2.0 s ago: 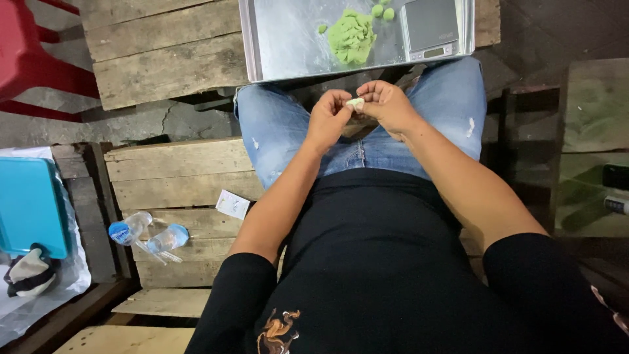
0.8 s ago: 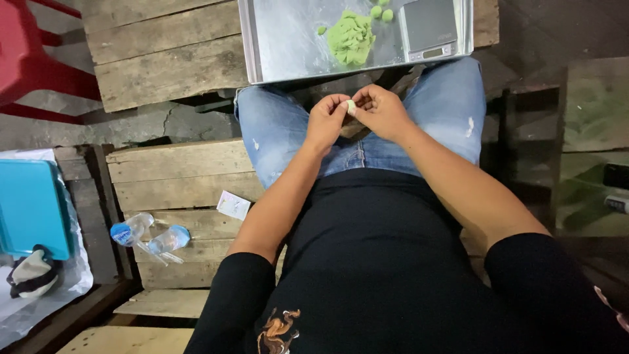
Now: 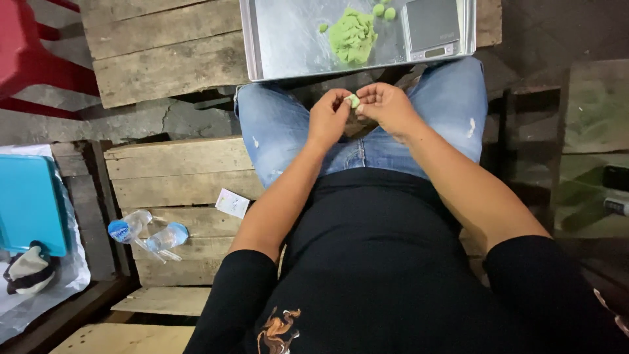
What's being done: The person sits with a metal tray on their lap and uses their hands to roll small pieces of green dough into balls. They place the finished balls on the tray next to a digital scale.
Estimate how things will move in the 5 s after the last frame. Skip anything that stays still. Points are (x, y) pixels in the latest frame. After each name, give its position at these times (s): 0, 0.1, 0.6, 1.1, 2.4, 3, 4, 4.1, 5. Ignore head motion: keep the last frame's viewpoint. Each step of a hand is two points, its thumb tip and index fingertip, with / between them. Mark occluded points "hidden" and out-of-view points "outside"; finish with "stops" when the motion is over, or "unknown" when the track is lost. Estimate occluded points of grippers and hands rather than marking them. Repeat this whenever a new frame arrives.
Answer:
small piece of green dough: (353, 100) (353, 102) (355, 103) (362, 97) (345, 143) (341, 132) hidden hidden hidden
left hand: (347, 101)/(350, 95) (347, 103)/(351, 97) (354, 109)/(354, 101) (352, 105)/(338, 72) (314, 116)/(359, 78) (292, 93)/(363, 68) (278, 111)/(341, 85) (284, 113)/(353, 62) (313, 129)/(364, 108)
right hand: (358, 110)/(358, 97) (358, 106)/(357, 96) (359, 102)/(363, 99) (363, 96)/(368, 93) (353, 143)/(352, 138) (343, 138)/(348, 130) (318, 198)/(300, 102) (304, 246)/(281, 167) (307, 206)/(287, 112)

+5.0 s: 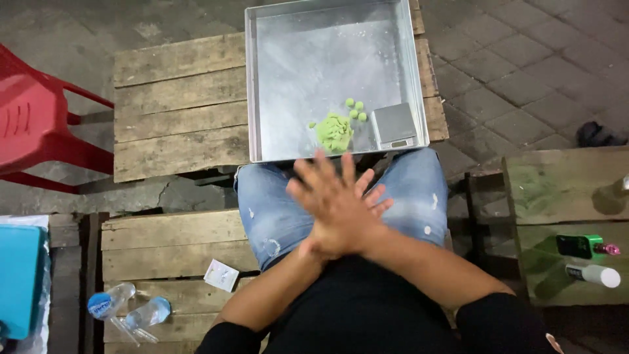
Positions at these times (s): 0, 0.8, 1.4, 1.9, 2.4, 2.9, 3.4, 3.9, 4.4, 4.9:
left hand: (305, 199)/(346, 183) (316, 179)/(354, 161) (288, 170)/(336, 144) (297, 179)/(337, 153) (301, 186)/(334, 163) (316, 183)/(355, 166) (296, 174)/(334, 155) (304, 169)/(335, 153) (327, 175)/(350, 152) (308, 212)/(330, 156)
right hand: (299, 261)/(285, 184) (302, 259)/(289, 186) (317, 215)/(322, 155) (311, 263)/(309, 193) (298, 269)/(294, 191) (317, 228)/(317, 153) (308, 242)/(312, 174) (298, 267)/(291, 192) (310, 233)/(311, 159) (314, 217)/(321, 152)

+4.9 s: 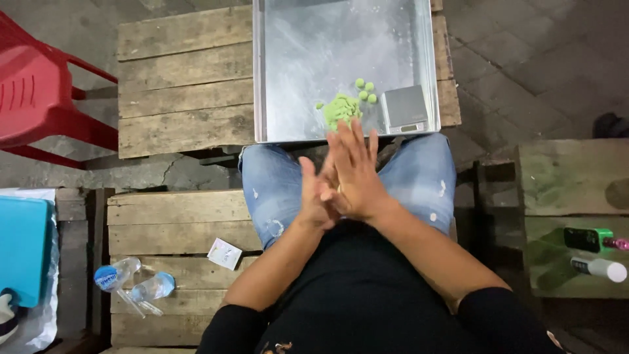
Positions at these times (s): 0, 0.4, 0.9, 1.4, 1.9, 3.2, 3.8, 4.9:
left hand: (315, 195)/(339, 138) (301, 163)/(346, 138) (312, 154)/(351, 129) (335, 153)/(350, 134) (309, 154)/(351, 136) (319, 143)/(370, 144) (294, 149)/(336, 125) (301, 158)/(349, 134)
right hand: (321, 201)/(330, 134) (318, 204)/(326, 131) (324, 223)/(329, 154) (305, 246)/(301, 172) (315, 223)/(307, 152) (326, 209)/(324, 139) (319, 224)/(323, 154) (323, 197)/(335, 126)

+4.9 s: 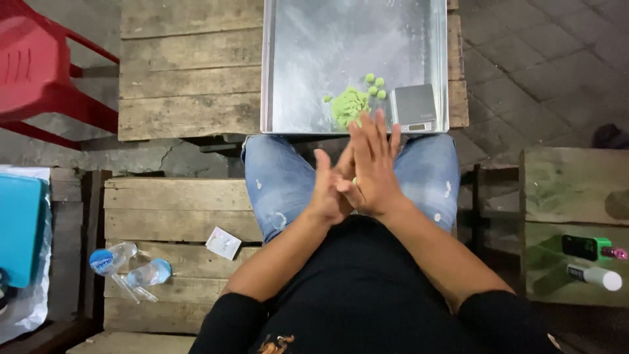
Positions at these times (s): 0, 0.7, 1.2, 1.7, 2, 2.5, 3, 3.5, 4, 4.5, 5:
left hand: (313, 152)/(363, 131) (331, 145)/(365, 124) (327, 135)/(381, 132) (319, 135)/(372, 127) (302, 142)/(357, 120) (305, 147)/(356, 113) (317, 146)/(364, 127) (311, 146)/(360, 126) (311, 144)/(360, 123) (316, 142)/(356, 125) (326, 195)/(332, 139)
right hand: (335, 194)/(352, 122) (324, 216)/(336, 142) (335, 192)/(355, 122) (319, 221)/(333, 148) (343, 187)/(360, 113) (331, 242)/(363, 154) (315, 227)/(334, 152) (335, 200)/(339, 126) (341, 184)/(355, 120) (317, 216)/(328, 149) (329, 197)/(336, 133)

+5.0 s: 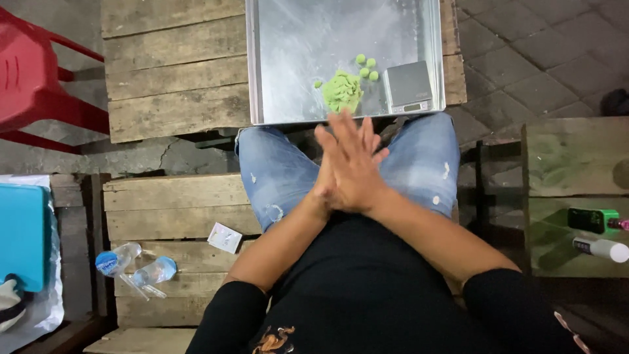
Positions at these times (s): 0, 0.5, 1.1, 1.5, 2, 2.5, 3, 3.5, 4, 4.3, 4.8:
left hand: (318, 187)/(321, 128) (311, 132)/(364, 125) (304, 129)/(351, 112) (305, 127)/(352, 107) (315, 194)/(319, 130) (303, 134)/(354, 112) (310, 125)/(365, 113) (299, 127)/(350, 109) (301, 133)/(348, 108) (293, 130)/(347, 102) (306, 134)/(354, 109)
right hand: (321, 188)/(325, 122) (323, 176)/(329, 106) (309, 209)/(313, 142) (314, 209)/(321, 138) (319, 196)/(327, 125) (318, 182)/(324, 111) (329, 175)/(343, 105) (326, 201)/(331, 129) (312, 211)/(316, 140) (337, 201)/(347, 121) (331, 235)/(339, 141)

